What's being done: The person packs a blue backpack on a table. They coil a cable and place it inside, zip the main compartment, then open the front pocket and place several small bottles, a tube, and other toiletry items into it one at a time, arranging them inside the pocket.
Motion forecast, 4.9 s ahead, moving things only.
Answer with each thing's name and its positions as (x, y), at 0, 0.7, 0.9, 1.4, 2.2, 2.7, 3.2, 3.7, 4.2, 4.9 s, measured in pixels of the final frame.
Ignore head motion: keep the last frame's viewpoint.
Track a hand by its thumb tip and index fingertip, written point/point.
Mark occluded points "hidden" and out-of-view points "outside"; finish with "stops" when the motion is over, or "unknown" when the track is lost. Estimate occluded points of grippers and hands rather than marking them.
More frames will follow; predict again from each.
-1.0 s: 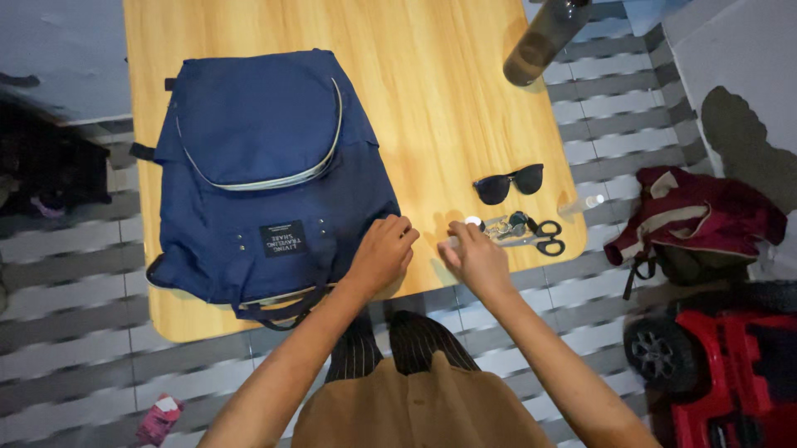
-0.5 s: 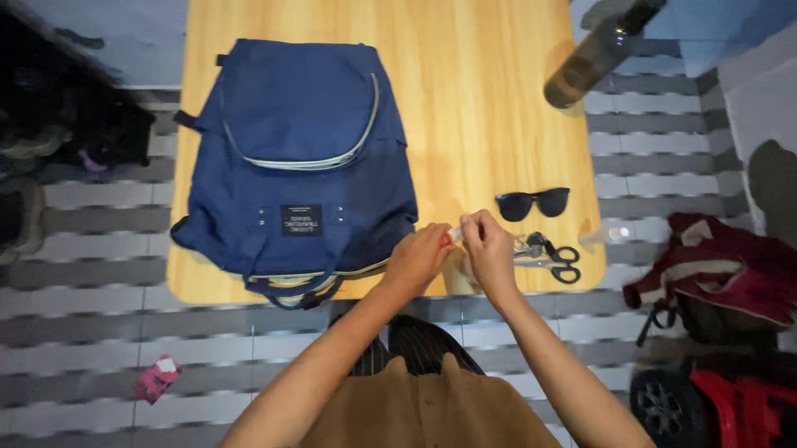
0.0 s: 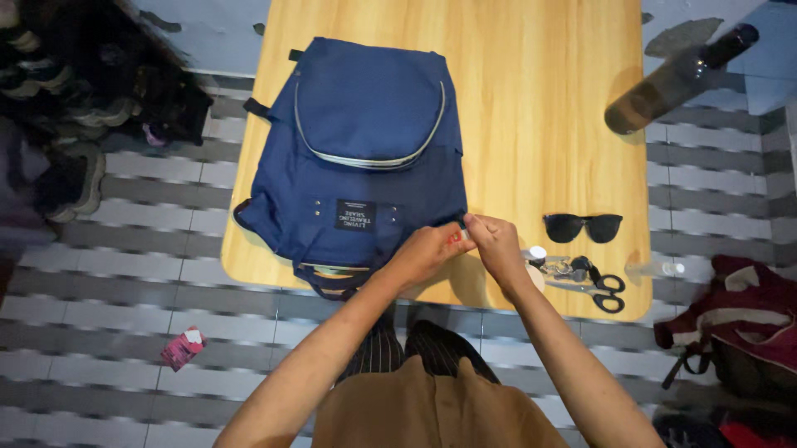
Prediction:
small white and orange tube: (460, 235) (378, 205) (373, 210) (362, 210) (371, 209) (363, 198) (373, 211) (386, 219) (404, 218) (441, 177)
left hand: (470, 246)/(454, 247) (387, 223)/(373, 214) (381, 223)/(367, 214) (370, 221)/(362, 213) (371, 221)/(359, 214) (372, 211)/(358, 205) (380, 220)/(376, 208) (390, 228)/(381, 219) (394, 214)/(392, 212) (390, 164)/(390, 159)
right hand: (470, 218)/(470, 240) (388, 202)/(386, 185) (383, 197)/(390, 207) (380, 215)/(373, 204) (384, 194)/(393, 211) (370, 198)/(377, 173) (376, 199)/(393, 203) (382, 202)/(395, 209) (409, 206)/(415, 211) (453, 179)/(446, 180)

